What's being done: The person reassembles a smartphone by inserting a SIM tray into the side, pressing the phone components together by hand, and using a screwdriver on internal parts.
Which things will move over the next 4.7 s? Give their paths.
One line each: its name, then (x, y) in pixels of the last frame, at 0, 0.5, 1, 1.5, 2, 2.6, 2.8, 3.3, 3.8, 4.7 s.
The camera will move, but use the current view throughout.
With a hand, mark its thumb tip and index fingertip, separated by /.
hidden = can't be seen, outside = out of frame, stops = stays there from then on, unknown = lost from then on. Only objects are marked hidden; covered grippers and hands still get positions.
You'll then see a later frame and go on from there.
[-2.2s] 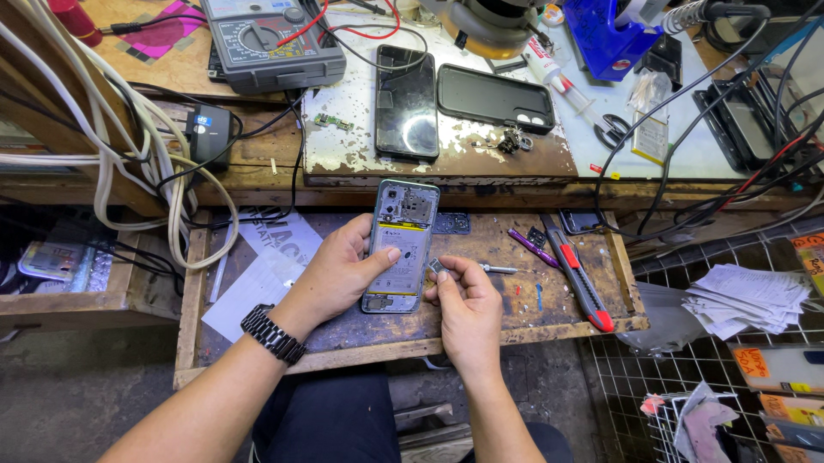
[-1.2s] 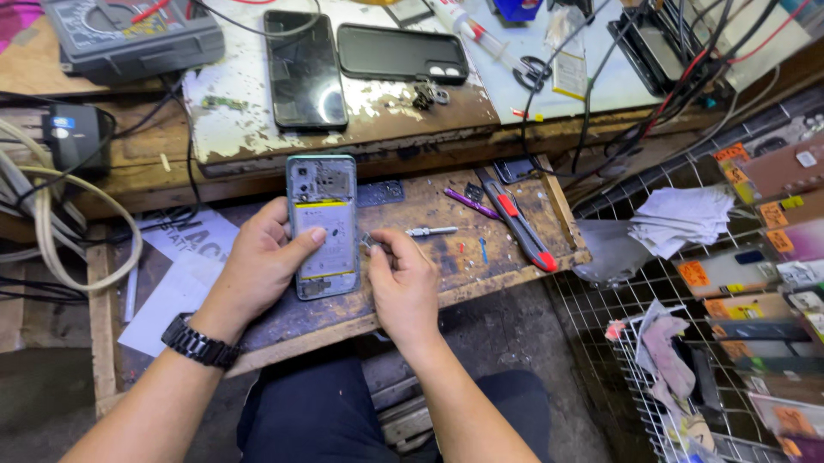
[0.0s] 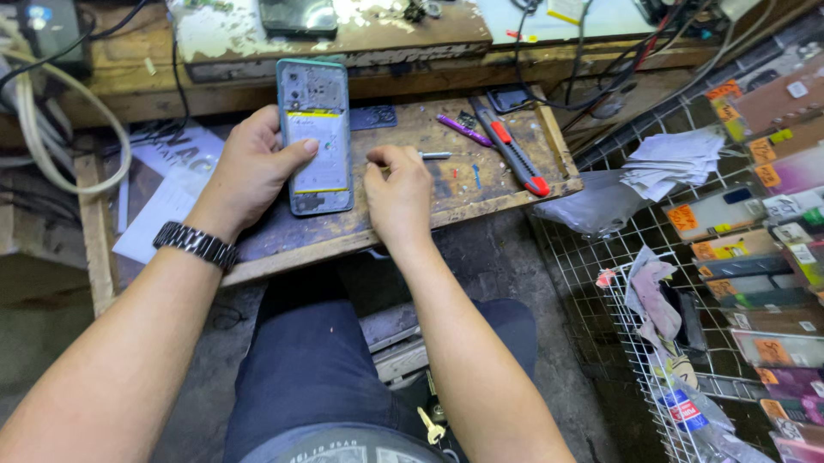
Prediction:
teal smartphone with exposed battery: (315, 136) (315, 132) (322, 143) (323, 145) (321, 134) (326, 137) (327, 140) (325, 140) (332, 144) (335, 154)
left hand: (316, 144)/(317, 125) (317, 139)/(318, 120) (321, 143)/(322, 126) (326, 147)/(327, 128) (323, 143)/(322, 126) (328, 150)/(327, 133) (326, 146)/(325, 130) (325, 148)/(324, 134) (331, 157)/(335, 140) (189, 290)/(174, 273)
right hand: (372, 165)/(372, 156) (370, 160)/(368, 154) (371, 162)/(371, 156) (370, 172)/(371, 167) (366, 168)/(369, 165) (365, 169)/(367, 168) (363, 165)/(364, 163) (366, 168)/(365, 165) (359, 167)/(369, 142) (350, 149)/(347, 131)

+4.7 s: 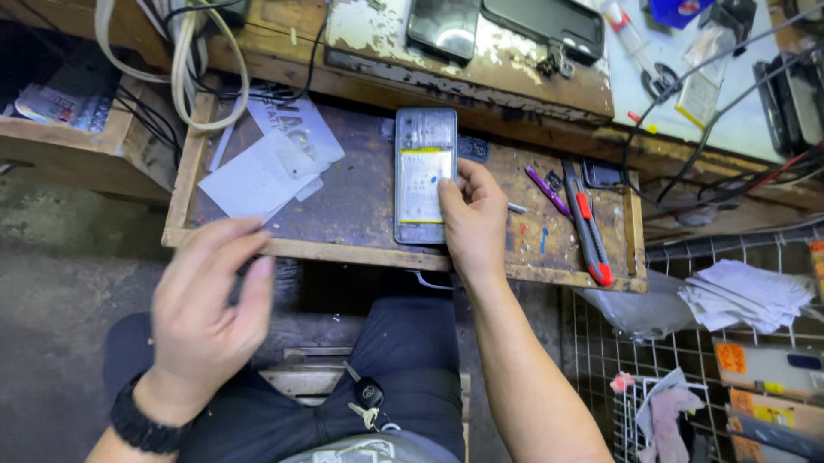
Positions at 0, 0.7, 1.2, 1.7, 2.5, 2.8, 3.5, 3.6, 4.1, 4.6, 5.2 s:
teal smartphone with exposed battery: (425, 175) (426, 184) (422, 180) (415, 183) (414, 173) (423, 179) (424, 173) (418, 178) (408, 181) (405, 176) (398, 179)
left hand: (263, 261)/(258, 241) (310, 349)/(321, 320) (317, 326)/(325, 300) (321, 323)/(327, 301) (303, 372)/(299, 342) (343, 356)/(341, 333) (411, 214)/(395, 167) (409, 208)/(401, 165) (393, 200)/(394, 170) (388, 202)/(392, 173) (387, 206)/(382, 178)
right hand: (442, 177)/(444, 159) (444, 180)/(443, 163) (442, 181)/(443, 165) (435, 181)/(438, 165) (435, 175)/(439, 157) (444, 173)/(443, 150) (445, 179)/(444, 155) (445, 180)/(444, 155) (436, 187)/(432, 161) (425, 189)/(423, 164) (420, 198)/(419, 175)

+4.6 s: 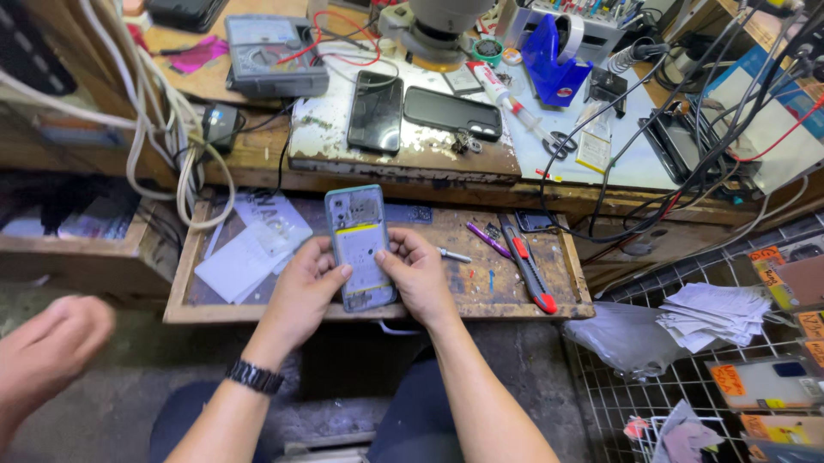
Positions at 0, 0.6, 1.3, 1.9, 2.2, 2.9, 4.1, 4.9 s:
teal smartphone with exposed battery: (360, 248) (361, 226) (177, 172) (311, 172) (341, 227) (344, 254) (341, 220) (341, 220)
small dark SIM tray: hidden hidden hidden (416, 237) (421, 266) (412, 259) (411, 254) (409, 261)
left hand: (348, 270)/(350, 248) (348, 274)/(344, 253) (177, 228)/(155, 204) (306, 216)/(309, 202) (328, 260)/(332, 245) (328, 276)/(310, 263) (405, 253)/(406, 259) (405, 258)/(405, 267)
right hand: (377, 256)/(375, 237) (376, 264)/(375, 246) (276, 259)/(273, 259) (420, 238)/(419, 238) (425, 273)/(424, 266) (415, 261)/(415, 253) (421, 263)/(422, 252) (412, 263)/(416, 259)

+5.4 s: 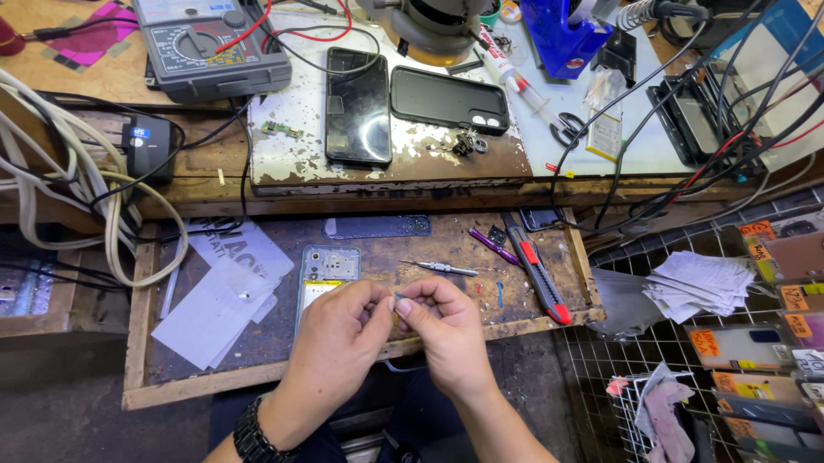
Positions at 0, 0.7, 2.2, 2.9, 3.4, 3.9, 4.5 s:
small dark SIM tray: (398, 300) (408, 314) (430, 340) (425, 308) (415, 315) (409, 317) (415, 312)
left hand: (390, 303)/(385, 305) (397, 328)/(397, 319) (420, 350)/(415, 341) (375, 342)/(314, 272) (407, 321)/(405, 322) (400, 320)/(401, 330) (359, 325)/(301, 261)
right hand: (401, 303)/(401, 297) (417, 315)/(410, 318) (437, 351)/(439, 337) (434, 314)/(439, 299) (422, 323)/(420, 311) (414, 325)/(413, 313) (422, 320)/(426, 304)

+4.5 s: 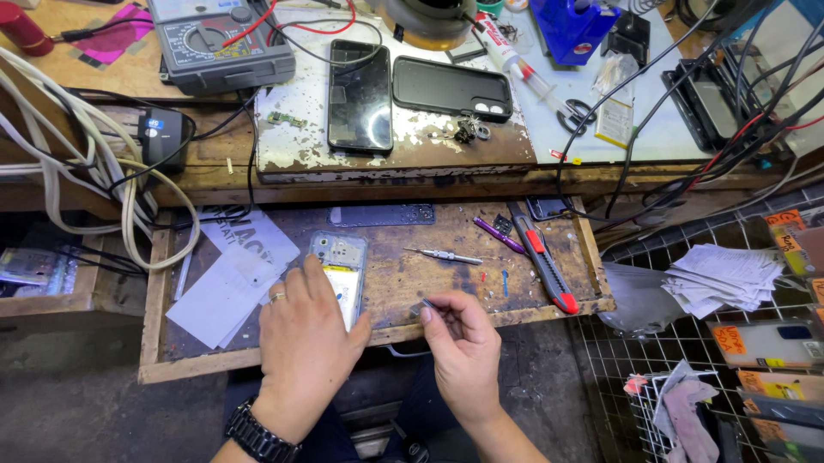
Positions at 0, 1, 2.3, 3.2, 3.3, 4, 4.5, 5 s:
teal smartphone with exposed battery: (335, 288) (380, 303) (378, 305) (375, 303) (375, 303) (370, 301) stops
small dark SIM tray: (420, 306) (442, 278) (425, 273) (417, 275) (420, 273) hidden hidden hidden
left hand: (365, 319)/(309, 257) (398, 352)/(343, 261) (414, 347)/(335, 276) (408, 347)/(329, 275) (407, 348)/(331, 274) (409, 344)/(327, 270) (407, 346)/(324, 272) (401, 345)/(322, 272)
right hand: (426, 315)/(430, 299) (448, 281)/(456, 269) (424, 288)/(430, 281) (425, 283)/(426, 274) (426, 281)/(426, 280) (406, 299)/(409, 275) stops

